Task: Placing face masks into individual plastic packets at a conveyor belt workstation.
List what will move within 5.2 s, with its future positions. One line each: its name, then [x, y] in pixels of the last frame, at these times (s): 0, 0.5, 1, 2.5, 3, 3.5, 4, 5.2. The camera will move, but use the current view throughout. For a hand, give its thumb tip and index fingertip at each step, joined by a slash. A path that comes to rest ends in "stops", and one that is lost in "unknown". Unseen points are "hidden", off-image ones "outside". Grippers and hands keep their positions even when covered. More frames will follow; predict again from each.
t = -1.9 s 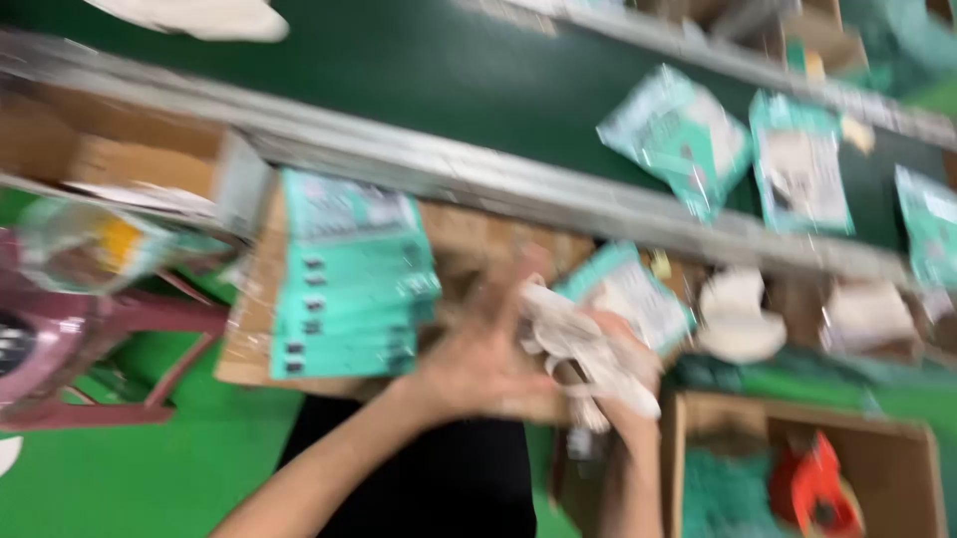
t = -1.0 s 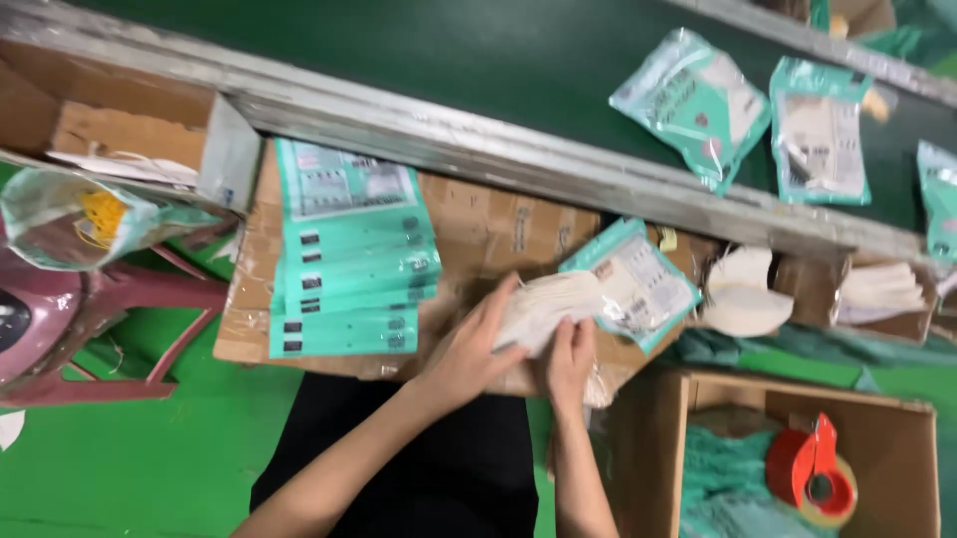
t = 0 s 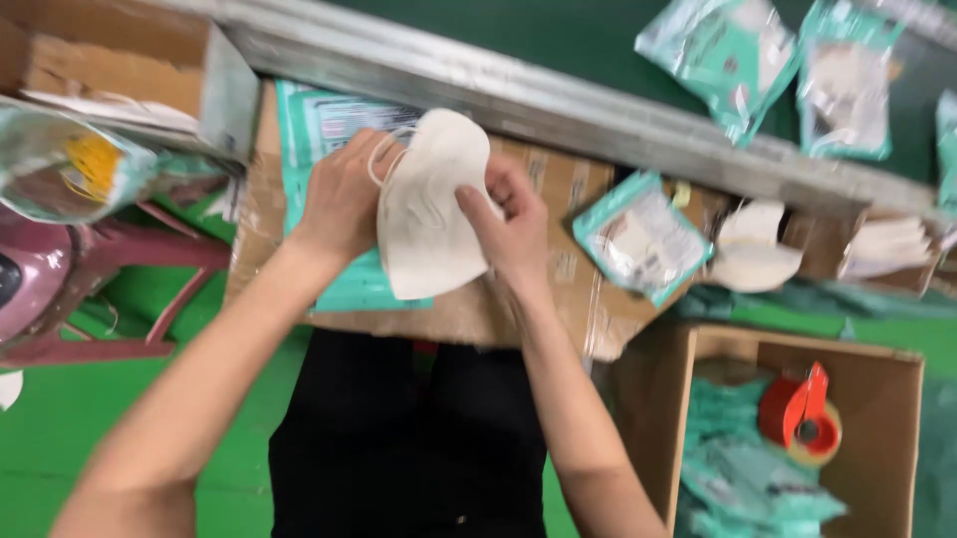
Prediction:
stack of white face masks: [434, 205] [466, 270] [503, 285] [453, 332] [505, 328] hidden hidden hidden
stack of white face masks: hidden hidden hidden outside outside outside [631, 244] [580, 243]
teal plastic mask packet: [356, 142] [416, 172] [493, 178] [464, 315] [510, 312] [731, 71] [924, 86] [924, 86]
left hand: [407, 184]/[407, 169] [419, 241]/[431, 224] [431, 288]/[378, 242] [390, 276]/[389, 271] [472, 290]/[476, 284] [459, 14]/outside [578, 254]/[640, 216] [453, 203]/[461, 179]
right hand: [463, 192]/[461, 166] [486, 258]/[490, 241] [541, 263]/[561, 232] [544, 269]/[544, 262] [548, 284]/[549, 288] [670, 121]/[764, 58] [593, 258]/[628, 216] [600, 257]/[599, 237]

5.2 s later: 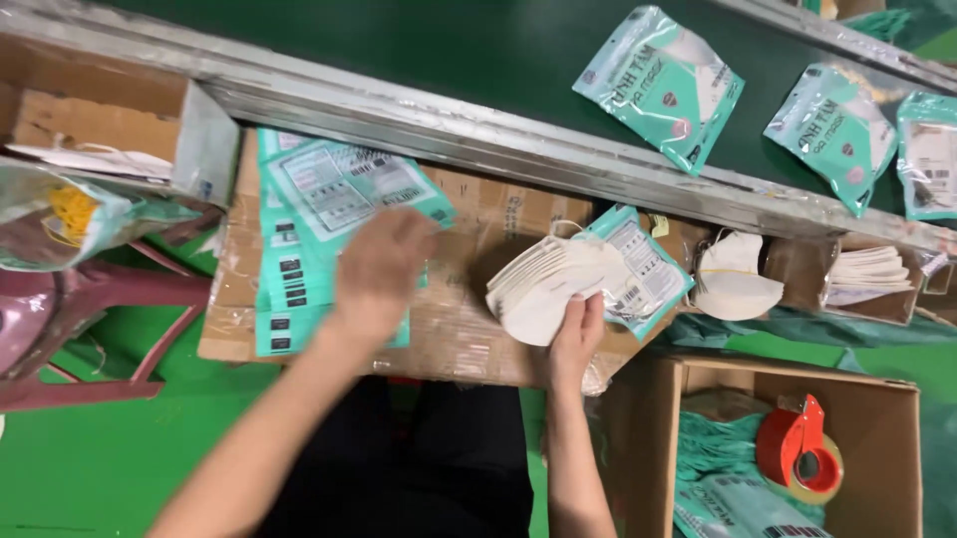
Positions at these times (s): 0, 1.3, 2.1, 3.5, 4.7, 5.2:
stack of white face masks: [553, 284] [414, 294] [465, 292] [489, 390] hidden hidden
teal plastic mask packet: [356, 191] [321, 226] [392, 239] [483, 387] [385, 68] [385, 68]
teal plastic mask packet: hidden hidden [322, 168] [322, 168] [359, 178] [314, 174]
pile of empty teal packets: [321, 257] [321, 257] [321, 257] [321, 257] [329, 254] [307, 243]
left hand: [426, 251]/[432, 228] [357, 279]/[366, 261] [448, 309]/[435, 281] [440, 336]/[444, 332] [259, 184]/[254, 171] [275, 198]/[255, 171]
right hand: [575, 296]/[574, 276] [447, 265]/[448, 249] [485, 271]/[518, 228] [591, 312]/[588, 320] [450, 171]/[456, 158] [375, 229]/[399, 183]

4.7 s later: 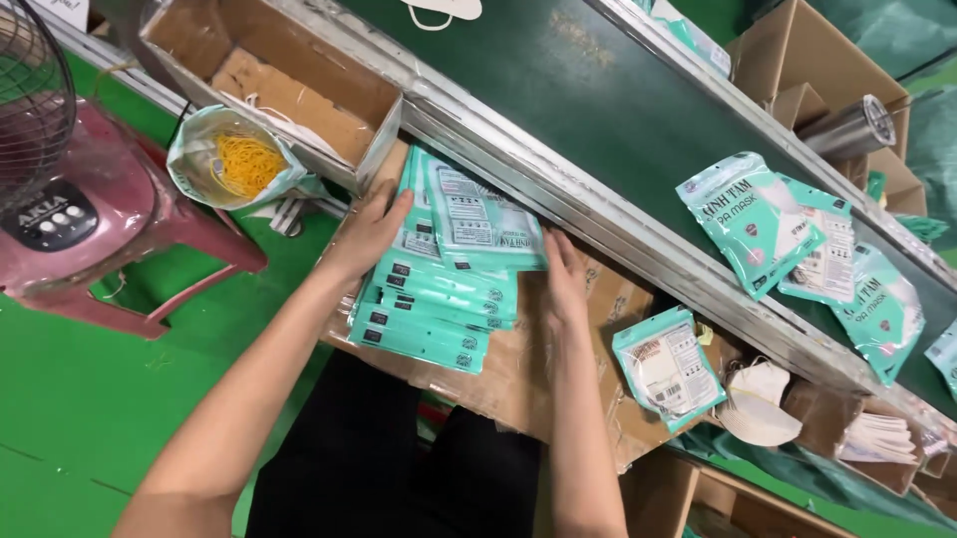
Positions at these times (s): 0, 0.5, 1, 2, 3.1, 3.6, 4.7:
stack of white face masks: hidden hidden [469, 24] [576, 90] [635, 392] [593, 387] [607, 323]
teal plastic mask packet: [484, 218] [463, 204] [464, 204] [530, 220] [530, 220] [530, 220] [489, 210]
pile of empty teal packets: [441, 272] [439, 255] [446, 261] [531, 290] stops
left hand: [408, 195]/[397, 181] [411, 210]/[393, 180] [412, 214]/[400, 190] [591, 124]/[606, 109] [583, 407]/[605, 339] [574, 413]/[571, 321] [465, 233]/[464, 236]
right hand: [551, 238]/[552, 228] [489, 265]/[513, 233] [503, 246]/[508, 232] [610, 356]/[611, 340] [606, 410]/[683, 361] [567, 399]/[625, 358] [628, 332]/[631, 302]

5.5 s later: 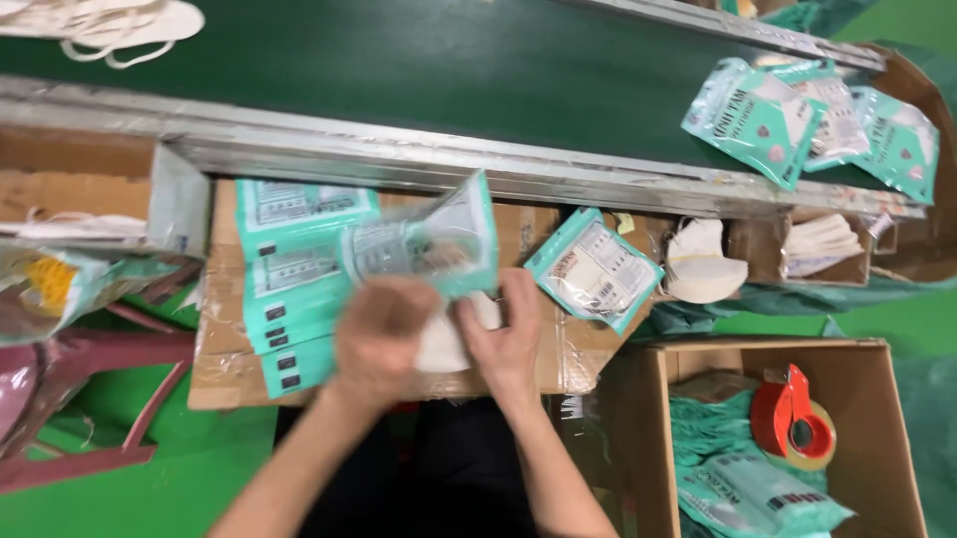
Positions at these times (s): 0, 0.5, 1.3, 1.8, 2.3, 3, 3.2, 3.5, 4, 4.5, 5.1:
stack of white face masks: [449, 306] [463, 301] [479, 345] [491, 379] [484, 358] hidden hidden hidden hidden hidden hidden
stack of white face masks: hidden hidden [329, 51] [329, 51] [329, 51] [348, 34] [538, 291] [527, 316] [505, 332] [494, 329] [519, 273]
teal plastic mask packet: [422, 242] [391, 222] [490, 344] [491, 367] [482, 346] [636, 91] stops
teal plastic mask packet: hidden hidden [318, 207] [318, 207] [318, 207] [318, 207] [318, 207] [318, 207] [318, 207] [318, 207] [290, 211]
left hand: [436, 333]/[431, 295] [433, 307]/[425, 284] [487, 356]/[484, 324] [451, 325]/[447, 321] [473, 332]/[470, 328] [391, 65]/[401, 38] [516, 314]/[557, 276] [515, 372]/[474, 264] [493, 359]/[479, 293] [485, 355]/[456, 277] [312, 227]/[307, 221]
right hand: [462, 303]/[476, 284] [485, 298]/[499, 267] [509, 347]/[517, 326] [571, 304]/[567, 302] [515, 328]/[512, 330] [531, 238]/[555, 188] [536, 301]/[555, 246] [508, 343]/[534, 276] [497, 368]/[546, 273] [482, 354]/[530, 278] [551, 268]/[538, 254]

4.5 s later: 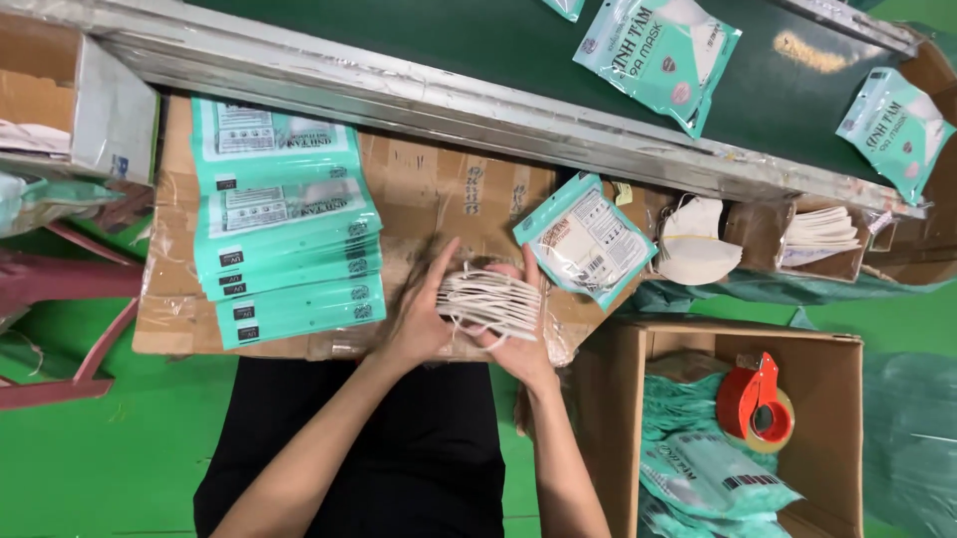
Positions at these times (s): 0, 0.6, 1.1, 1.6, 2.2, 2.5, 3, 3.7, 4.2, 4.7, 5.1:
stack of white face masks: [490, 302] [522, 244] [386, 249] [433, 311] [490, 281] [479, 240] [496, 280] [531, 364] hidden hidden hidden
teal plastic mask packet: [275, 139] [275, 145] [334, 176] [382, 206] [415, 203] [426, 209] [477, 332] [497, 351] [623, 252] [659, 91] [659, 91]
teal plastic mask packet: hidden hidden hidden hidden hidden hidden [407, 178] [407, 178] [407, 178] [292, 168] [296, 164]
pile of empty teal packets: [287, 227] [287, 227] [287, 227] [287, 227] [287, 227] [287, 227] [287, 227] [287, 227] [287, 227] [313, 255] [308, 233]
left hand: [473, 325]/[450, 240] [294, 169]/[290, 161] [354, 211]/[350, 206] [392, 263]/[402, 238] [438, 294]/[424, 266] [444, 308]/[440, 292] [517, 356]/[527, 320] [475, 321]/[474, 318] [394, 234]/[438, 189] [274, 241]/[285, 216] [235, 159]/[208, 138]
right hand: [472, 325]/[530, 249] [553, 241]/[540, 224] [430, 224]/[438, 188] [453, 285]/[458, 267] [491, 282]/[512, 255] [485, 318]/[479, 309] [508, 359]/[528, 330] [559, 326]/[556, 324] [653, 253]/[667, 254] [474, 254]/[474, 232] [397, 167]/[395, 156]

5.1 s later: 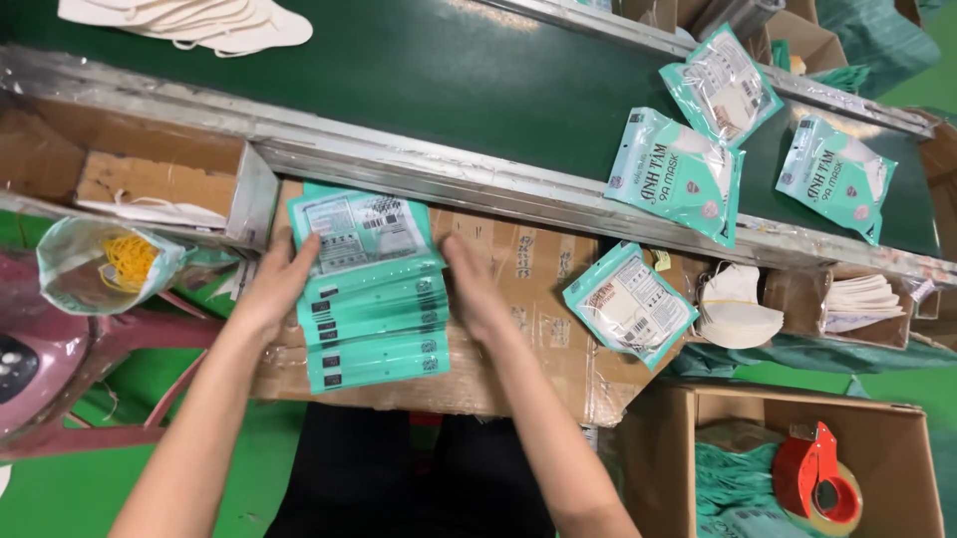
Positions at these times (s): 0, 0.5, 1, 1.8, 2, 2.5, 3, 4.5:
stack of white face masks: [194, 21] [194, 21] [194, 21] [194, 21] [194, 21] [399, 44] [606, 357] [448, 307]
teal plastic mask packet: [363, 239] [361, 238] [358, 238] [391, 238] [391, 238] [391, 238] [391, 238] [368, 236]
left hand: [316, 236]/[294, 220] [325, 240]/[295, 222] [297, 258]/[298, 244] [509, 497]/[509, 471] outside/[507, 509] [457, 96]/[444, 22] [565, 368]/[601, 342] [387, 283]/[393, 272]
right hand: [447, 240]/[443, 231] [423, 231]/[421, 220] [431, 241]/[420, 231] [491, 293]/[470, 272] [494, 291]/[472, 269] [490, 296]/[469, 274] [578, 357]/[589, 315] [493, 283]/[484, 271]

